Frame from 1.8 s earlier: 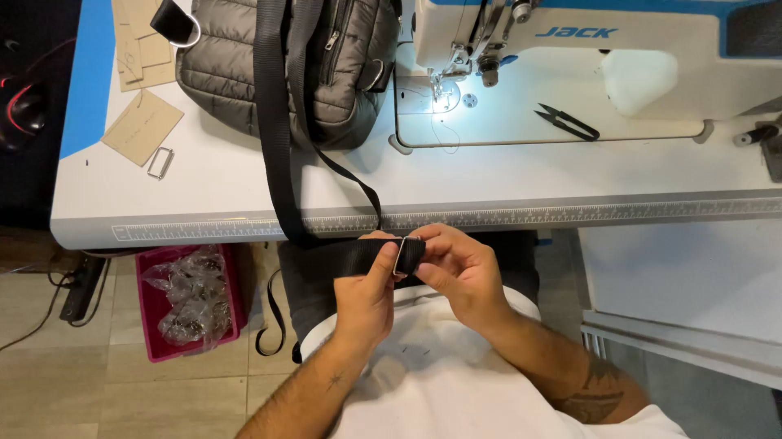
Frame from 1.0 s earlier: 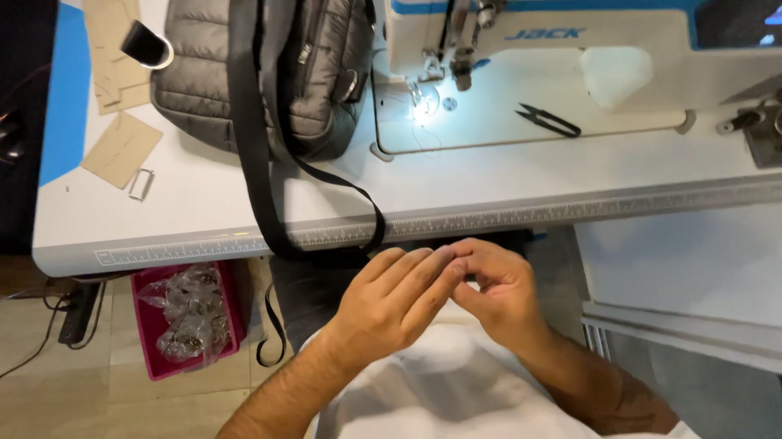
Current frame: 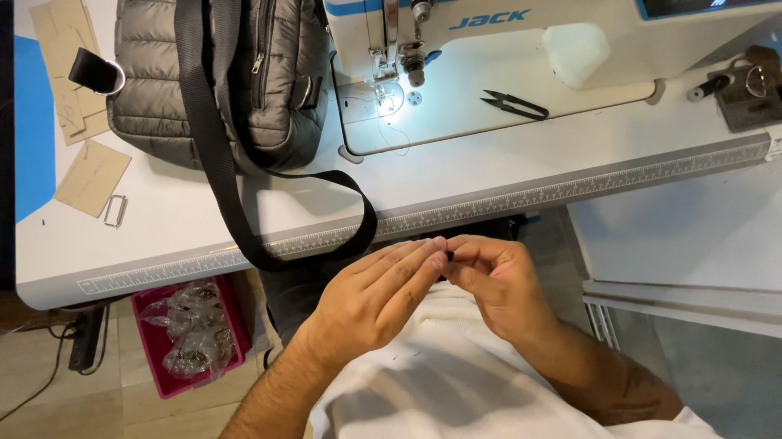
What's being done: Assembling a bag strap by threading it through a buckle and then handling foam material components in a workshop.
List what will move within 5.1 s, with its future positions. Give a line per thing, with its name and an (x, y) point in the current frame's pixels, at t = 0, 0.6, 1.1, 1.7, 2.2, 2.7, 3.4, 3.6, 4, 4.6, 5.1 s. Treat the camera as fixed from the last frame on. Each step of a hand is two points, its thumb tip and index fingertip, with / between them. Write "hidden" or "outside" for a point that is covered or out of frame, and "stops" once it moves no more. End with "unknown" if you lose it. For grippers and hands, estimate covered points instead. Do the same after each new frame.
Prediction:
black webbing strap: (347, 183) (343, 188) (344, 191) (344, 188) (336, 202) (335, 197) (378, 220) (383, 247) (339, 256) (309, 235) (309, 235)
metal slider buckle: hidden hidden (421, 260) (424, 269) (427, 306) hidden hidden hidden (318, 217) stops
left hand: (432, 278)/(446, 258) (432, 280)/(445, 269) (422, 260)/(426, 246) (416, 263)/(418, 267) (414, 292)/(416, 304) (415, 292)/(422, 268) (245, 222)/(273, 169) (321, 241)/(362, 215) (261, 238)/(203, 224) (250, 391)/(245, 388) (221, 356)/(210, 356)
right hand: (436, 263)/(448, 261) (421, 263)/(421, 250) (420, 273)/(420, 254) (429, 270)/(424, 258) (431, 291)/(426, 305) (428, 268)/(432, 281) (551, 261)/(549, 264) (548, 268)/(549, 265) (521, 262)/(526, 245) (290, 342)/(304, 330) (148, 302)/(142, 284)

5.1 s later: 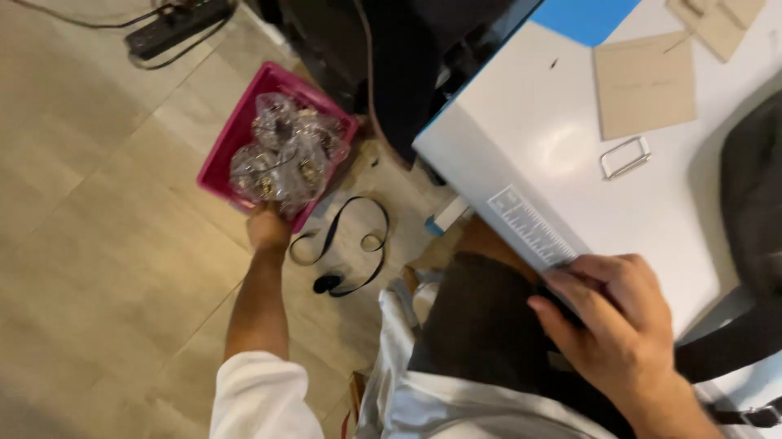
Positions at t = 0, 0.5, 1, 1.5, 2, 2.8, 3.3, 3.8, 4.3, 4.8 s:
gray quilted bag: (755, 195) (755, 195) (755, 195) (755, 195) (755, 195) outside outside stops
black webbing strap: (727, 348) (727, 348) (727, 348) (727, 348) (670, 340) outside outside outside outside outside
metal slider buckle: (624, 157) (624, 157) (648, 232) outside outside outside outside outside outside outside
left hand: (288, 216)/(278, 205) (599, 198)/(621, 175) (650, 262)/(672, 249) outside (619, 390)/(597, 387) outside outside outside outside outside
right hand: (535, 300)/(551, 275) (579, 308)/(577, 299) outside outside outside outside outside outside outside outside

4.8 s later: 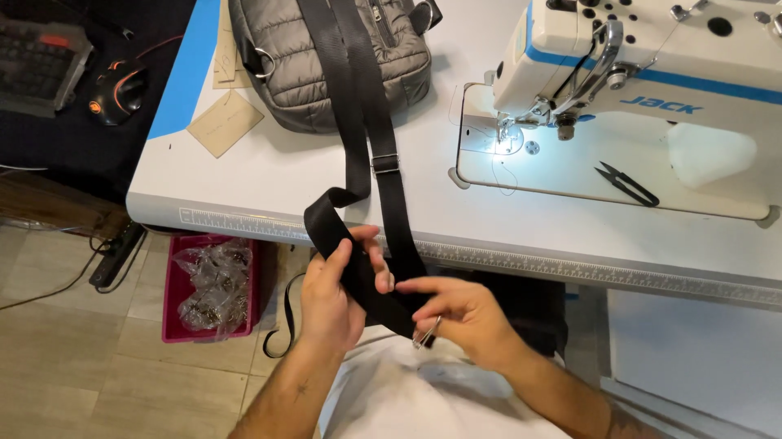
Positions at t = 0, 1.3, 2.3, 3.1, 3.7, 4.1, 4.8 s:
black webbing strap: (326, 222) (266, 227) (272, 239) (272, 247) (267, 251) (276, 253) (278, 234)
metal slider buckle: (426, 333) (446, 280) (445, 289) (437, 282) (467, 288) (458, 278) hidden
left hand: (347, 241)/(373, 232) (427, 283)/(424, 273) (416, 264)/(405, 247) (434, 284)/(422, 264) (390, 264)/(388, 256) (419, 264)/(412, 261) (355, 213)/(351, 218)
right hand: (417, 320)/(414, 322) (466, 290)/(444, 294) (449, 285)/(446, 281) (441, 281)/(443, 273) (479, 286)/(473, 282) (460, 273)/(456, 272) (510, 295)/(507, 283)

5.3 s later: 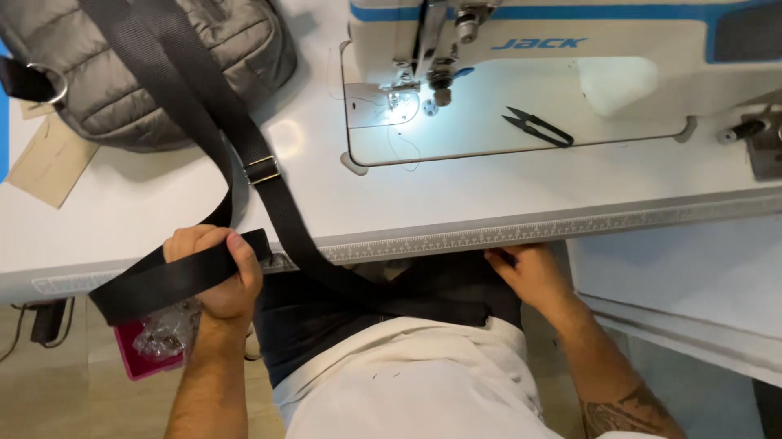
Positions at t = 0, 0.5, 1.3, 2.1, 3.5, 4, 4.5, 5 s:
black webbing strap: (153, 287) (185, 252) (353, 322) hidden hidden hidden (288, 212) (302, 245)
metal slider buckle: hidden hidden hidden hidden hidden (609, 319) (492, 380) (349, 312)
left hand: (232, 234)/(233, 236) (249, 225)/(243, 233) (445, 345)/(446, 381) (476, 236)/(469, 234) (460, 197)/(462, 196) (597, 332)/(585, 312) (348, 333)/(339, 324) (332, 273)/(334, 279)
right hand: (486, 254)/(490, 245) (441, 360)/(427, 348) (547, 332)/(544, 319) (621, 344)/(641, 328) (536, 280)/(555, 265) (617, 325)/(616, 320) (485, 372)/(506, 387) (343, 315)/(354, 322)

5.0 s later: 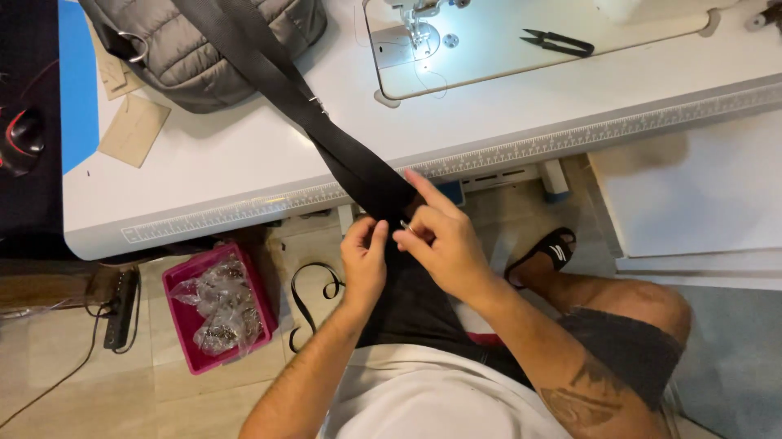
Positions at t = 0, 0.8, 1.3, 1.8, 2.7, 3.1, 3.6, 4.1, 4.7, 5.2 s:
black webbing strap: (354, 183) (338, 172) (337, 231) (347, 233) (316, 263) (329, 257) (352, 260) (327, 270) (322, 272) (324, 284)
metal slider buckle: (406, 228) (431, 244) (436, 293) (407, 312) (431, 383) (445, 348) (451, 348) (498, 313) (484, 320) (482, 315)
left hand: (381, 218)/(384, 226) (395, 222)/(388, 232) (415, 333)/(414, 311) (408, 313)/(416, 325) (364, 295)/(393, 290) (475, 393)/(466, 382) (441, 327)/(463, 350) (408, 297)/(412, 293) (403, 292)/(407, 290) (412, 294)/(414, 291)
right hand: (400, 231)/(411, 237) (438, 242)/(433, 247) (453, 294)/(430, 285) (437, 314)/(437, 292) (431, 380)/(435, 382) (454, 352)/(456, 362) (463, 363)/(462, 366) (501, 320)/(502, 313) (486, 324)/(485, 312) (483, 320)/(482, 310)

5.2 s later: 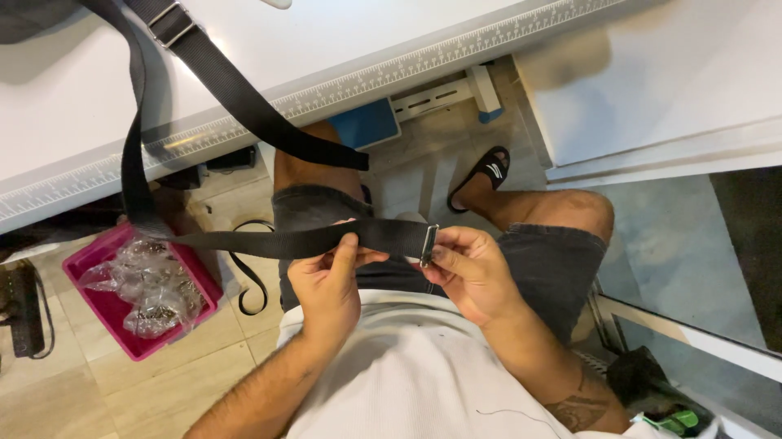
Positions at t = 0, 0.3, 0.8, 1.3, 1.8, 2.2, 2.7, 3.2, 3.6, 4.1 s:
black webbing strap: (238, 241) (246, 240) (248, 241) (247, 218) (253, 208) (250, 199) (252, 201) (247, 185) (335, 208) (231, 174)
metal slider buckle: (429, 245) (425, 250) (412, 252) hidden hidden hidden (424, 253) (421, 269) hidden hidden
left hand: (352, 236)/(353, 232) (367, 240)/(367, 236) (371, 245)/(372, 241) (438, 283)/(446, 250) (426, 265)/(437, 234) (439, 274)/(450, 260) (428, 270)/(424, 262) (428, 289)/(425, 262) (287, 221)/(298, 194) (112, 154)/(146, 112)
right hand: (431, 250)/(429, 239) (427, 254)/(428, 245) (438, 267)/(423, 255) (418, 260)/(424, 264) (418, 260)/(424, 261) (419, 255)/(430, 237) (424, 253)/(417, 245) (419, 254)/(421, 240) (463, 207)/(466, 196) (430, 223)/(432, 207)

